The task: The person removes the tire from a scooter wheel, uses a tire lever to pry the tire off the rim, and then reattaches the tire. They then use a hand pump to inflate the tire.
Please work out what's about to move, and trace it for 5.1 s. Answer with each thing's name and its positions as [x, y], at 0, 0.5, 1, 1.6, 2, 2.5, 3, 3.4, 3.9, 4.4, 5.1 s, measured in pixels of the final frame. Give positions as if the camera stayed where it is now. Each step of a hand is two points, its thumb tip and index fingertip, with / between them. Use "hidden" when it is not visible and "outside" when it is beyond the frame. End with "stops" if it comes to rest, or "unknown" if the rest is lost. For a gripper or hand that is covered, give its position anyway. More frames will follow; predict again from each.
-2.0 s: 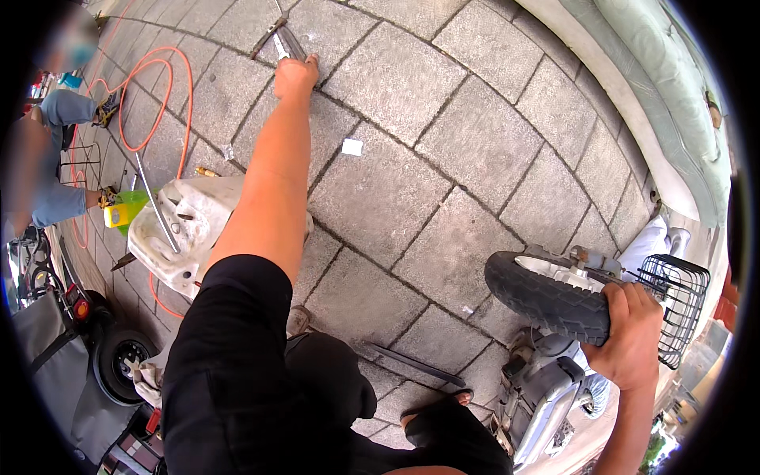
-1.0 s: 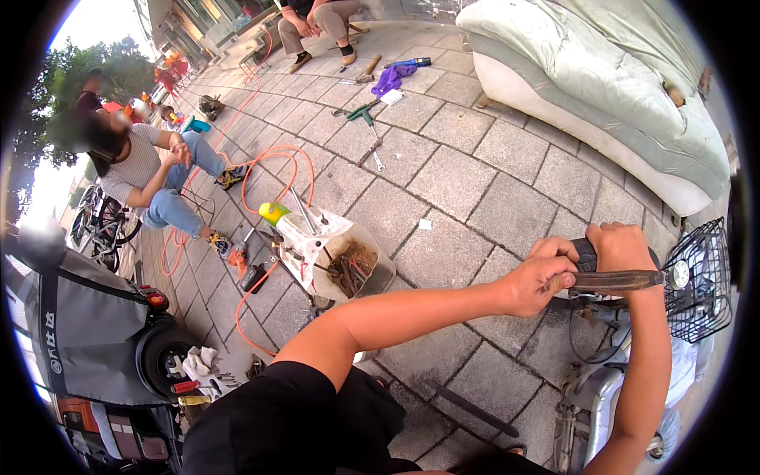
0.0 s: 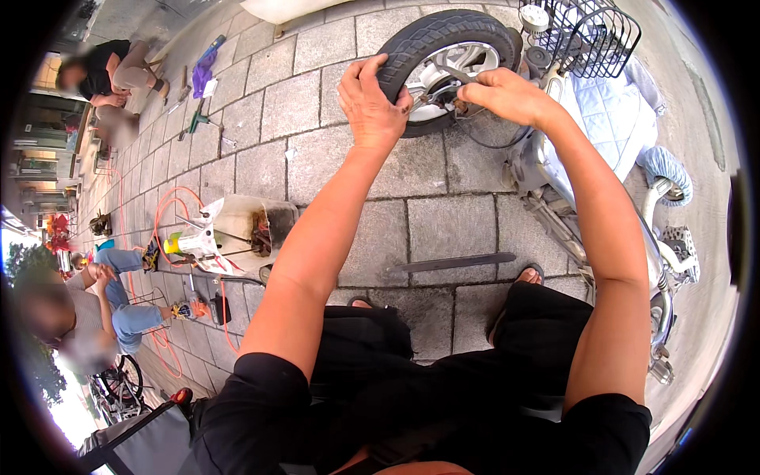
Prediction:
short flat metal tire lever: [463, 77] [428, 92] [419, 89] [365, 125] [389, 122] [418, 123] [418, 114] [416, 113] [407, 130] [421, 118] [417, 113]
left hand: [402, 90]/[377, 51] [399, 93]/[360, 63] [396, 93]/[360, 62] [396, 96]/[371, 63] stops
right hand: [461, 94]/[476, 101] [431, 95]/[453, 107] [417, 94]/[440, 101] [351, 100]/[351, 109] [369, 127]/[380, 138] [412, 128]/[429, 137] [413, 123]/[435, 121] [412, 123]/[433, 119] [408, 139]/[419, 148] [417, 126]/[433, 131] [418, 122]/[438, 120]

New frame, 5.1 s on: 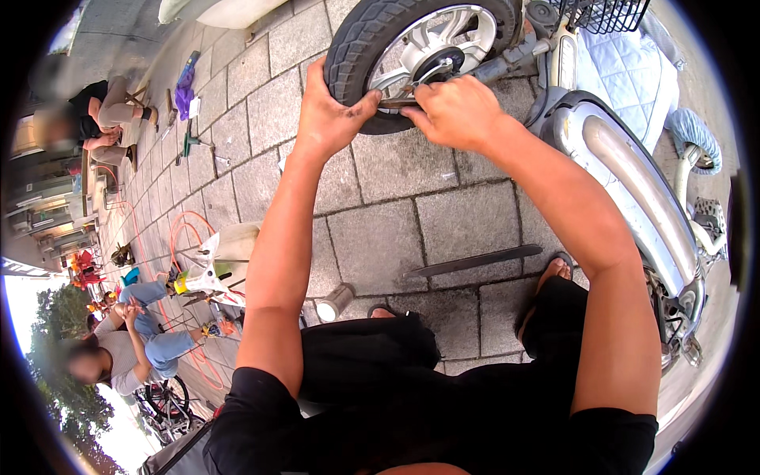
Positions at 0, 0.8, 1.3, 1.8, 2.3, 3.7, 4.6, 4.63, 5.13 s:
short flat metal tire lever: [406, 103] [350, 150] [411, 114] [423, 84] [415, 80] [416, 110] [411, 113] [411, 113] [406, 119]
left hand: [379, 96]/[338, 59] [386, 96]/[345, 57] [392, 94]/[349, 52] [404, 81]/[348, 49] [391, 54]/[358, 53] [380, 109]/[349, 83] [377, 111]/[349, 94] stops
right hand: [410, 114]/[433, 106] [332, 137]/[337, 153] [431, 121]/[428, 127] [433, 64]/[428, 84] [427, 53]/[418, 79] [418, 123]/[442, 116] [399, 125]/[429, 128] stops

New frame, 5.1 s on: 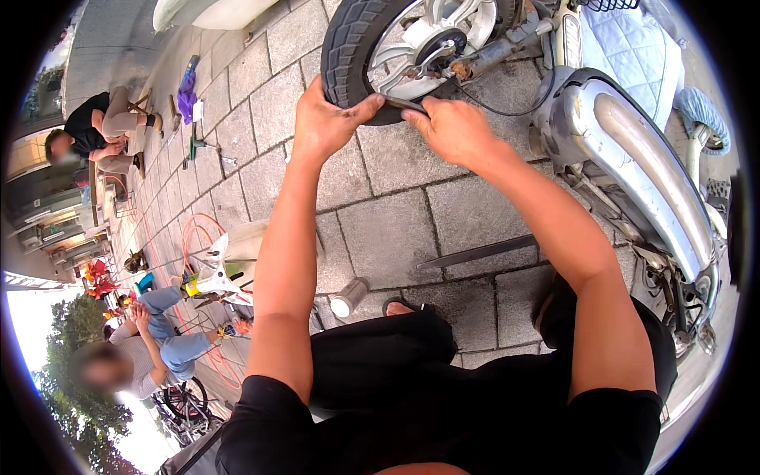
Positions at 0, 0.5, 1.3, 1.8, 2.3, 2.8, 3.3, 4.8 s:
short flat metal tire lever: [411, 106] [373, 139] [422, 128] [406, 123] [435, 130] [431, 129] [438, 227] [438, 227]
left hand: [381, 99]/[352, 86] [374, 98]/[353, 83] [385, 108]/[355, 84] [376, 106]/[364, 94] [380, 109]/[367, 84] [390, 93]/[353, 53] [403, 70]/[366, 42] [366, 55]/[353, 45]
right hand: [404, 114]/[432, 115] [366, 130]/[364, 152] [426, 140]/[439, 143] [417, 156]/[424, 141] [439, 146]/[450, 144] [440, 153]/[447, 144] [427, 167]/[423, 148] outside

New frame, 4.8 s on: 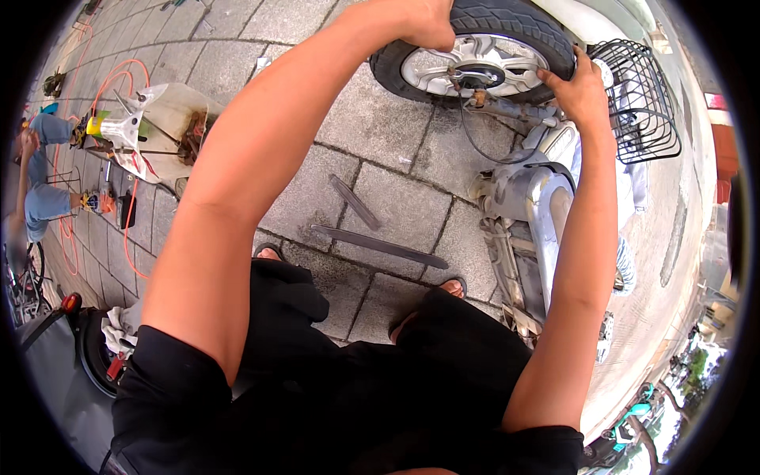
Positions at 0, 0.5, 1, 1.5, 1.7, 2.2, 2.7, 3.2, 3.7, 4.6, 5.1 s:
scooter front wheel with black tire: [473, 57] [463, 52] [474, 60] [470, 59] [474, 57] [470, 57] [473, 60] [469, 58] [472, 62] [471, 61] [506, 63]
left hand: [434, 33]/[429, 18] [409, 75]/[399, 38] [452, 32]/[445, 23] [410, 73]/[400, 38] [422, 49]/[419, 27] [448, 45]/[440, 13] [445, 45]/[440, 12] [433, 58]/[433, 15] [432, 37]/[430, 17] [460, 37]/[452, 17] [462, 55]/[454, 20]
right hand: [545, 70]/[572, 46] [527, 48]/[546, 4] [545, 62]/[569, 23] [540, 57]/[561, 23] [546, 64]/[575, 32] [531, 49]/[539, 6] [545, 70]/[566, 40] [546, 57]/[550, 16] [550, 77]/[573, 50] [554, 53]/[578, 19] [471, 36]/outside

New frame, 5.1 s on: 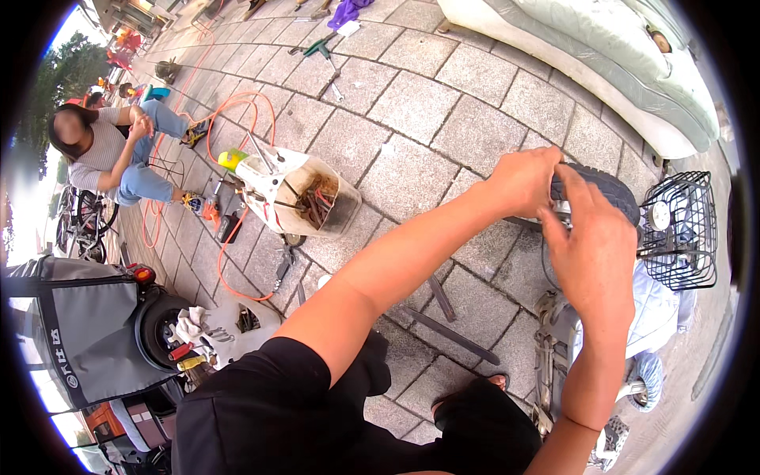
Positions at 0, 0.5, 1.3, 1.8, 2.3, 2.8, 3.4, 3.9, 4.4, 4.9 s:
scooter front wheel with black tire: [584, 208] [560, 205] stops
tire inflator with gauge and air hose: [286, 255] [286, 255] [286, 255] [286, 255] [286, 255] [282, 246] [165, 318] [430, 329] [484, 303] [414, 301]
right hand: [557, 217]/[572, 173] outside unknown

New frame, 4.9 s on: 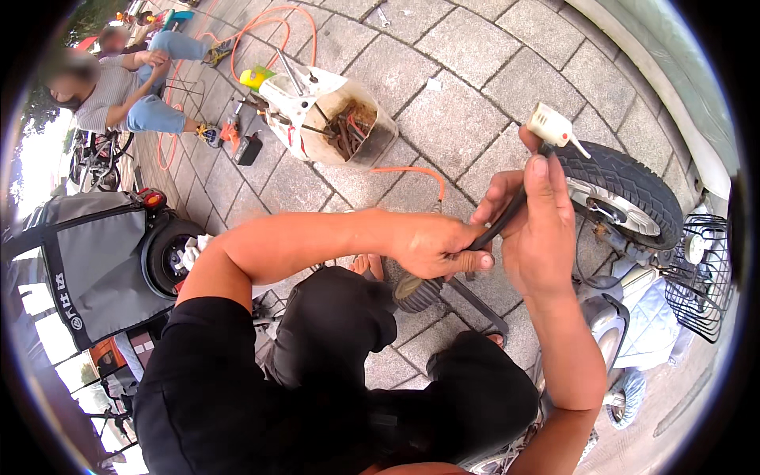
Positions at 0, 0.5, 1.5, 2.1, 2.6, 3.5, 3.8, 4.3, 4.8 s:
scooter front wheel with black tire: [615, 196] [615, 196] [615, 196] [615, 196] [615, 196] [615, 196] [585, 224] [597, 221] [596, 223]
tire inflator with gauge and air hose: [451, 267] [28, 308] hidden hidden outside outside [558, 106] [561, 149] [558, 154]
left hand: [485, 269]/[468, 264] [164, 344]/[162, 315] unknown
right hand: [548, 159]/[516, 145] [104, 147]/[115, 162] unknown

